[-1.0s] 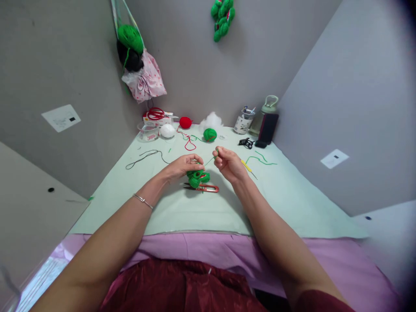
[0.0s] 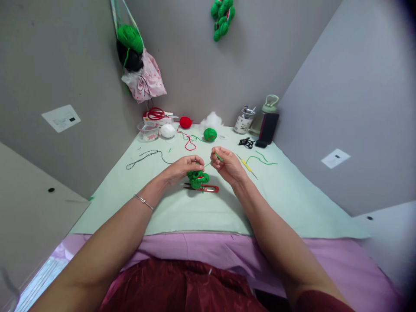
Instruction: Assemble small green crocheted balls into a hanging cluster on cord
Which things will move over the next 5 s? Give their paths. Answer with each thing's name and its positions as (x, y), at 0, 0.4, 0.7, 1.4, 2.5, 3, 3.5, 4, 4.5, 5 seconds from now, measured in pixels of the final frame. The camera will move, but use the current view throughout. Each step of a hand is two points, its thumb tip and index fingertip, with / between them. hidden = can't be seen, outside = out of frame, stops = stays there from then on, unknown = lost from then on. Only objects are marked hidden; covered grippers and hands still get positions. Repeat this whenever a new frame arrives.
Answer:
green crocheted ball cluster: (198, 179) (198, 178) (200, 178) (196, 167) (194, 164) (193, 163) (193, 162) (196, 162) (197, 164) (199, 165)
needle with green yarn: (209, 163) (213, 160) (213, 155) (210, 153) (203, 157) (203, 155) (201, 157) (203, 156) (205, 156) hidden
left hand: (205, 168)/(203, 166) (205, 164)/(206, 167) (204, 183)/(210, 165) (200, 155)/(203, 156) (198, 152)/(196, 153) (195, 150)/(195, 151) (198, 154)/(193, 151) (197, 150)/(200, 147) (198, 152)/(201, 150) (201, 155)/(201, 152)
right hand: (214, 149)/(214, 153) (216, 145)/(219, 148) (215, 148)/(220, 150) (215, 149)/(221, 150) (205, 155)/(204, 157) (207, 155)/(205, 158) (206, 157)/(204, 161) (207, 156)/(201, 156) (207, 156)/(204, 157) (206, 155)/(207, 158)

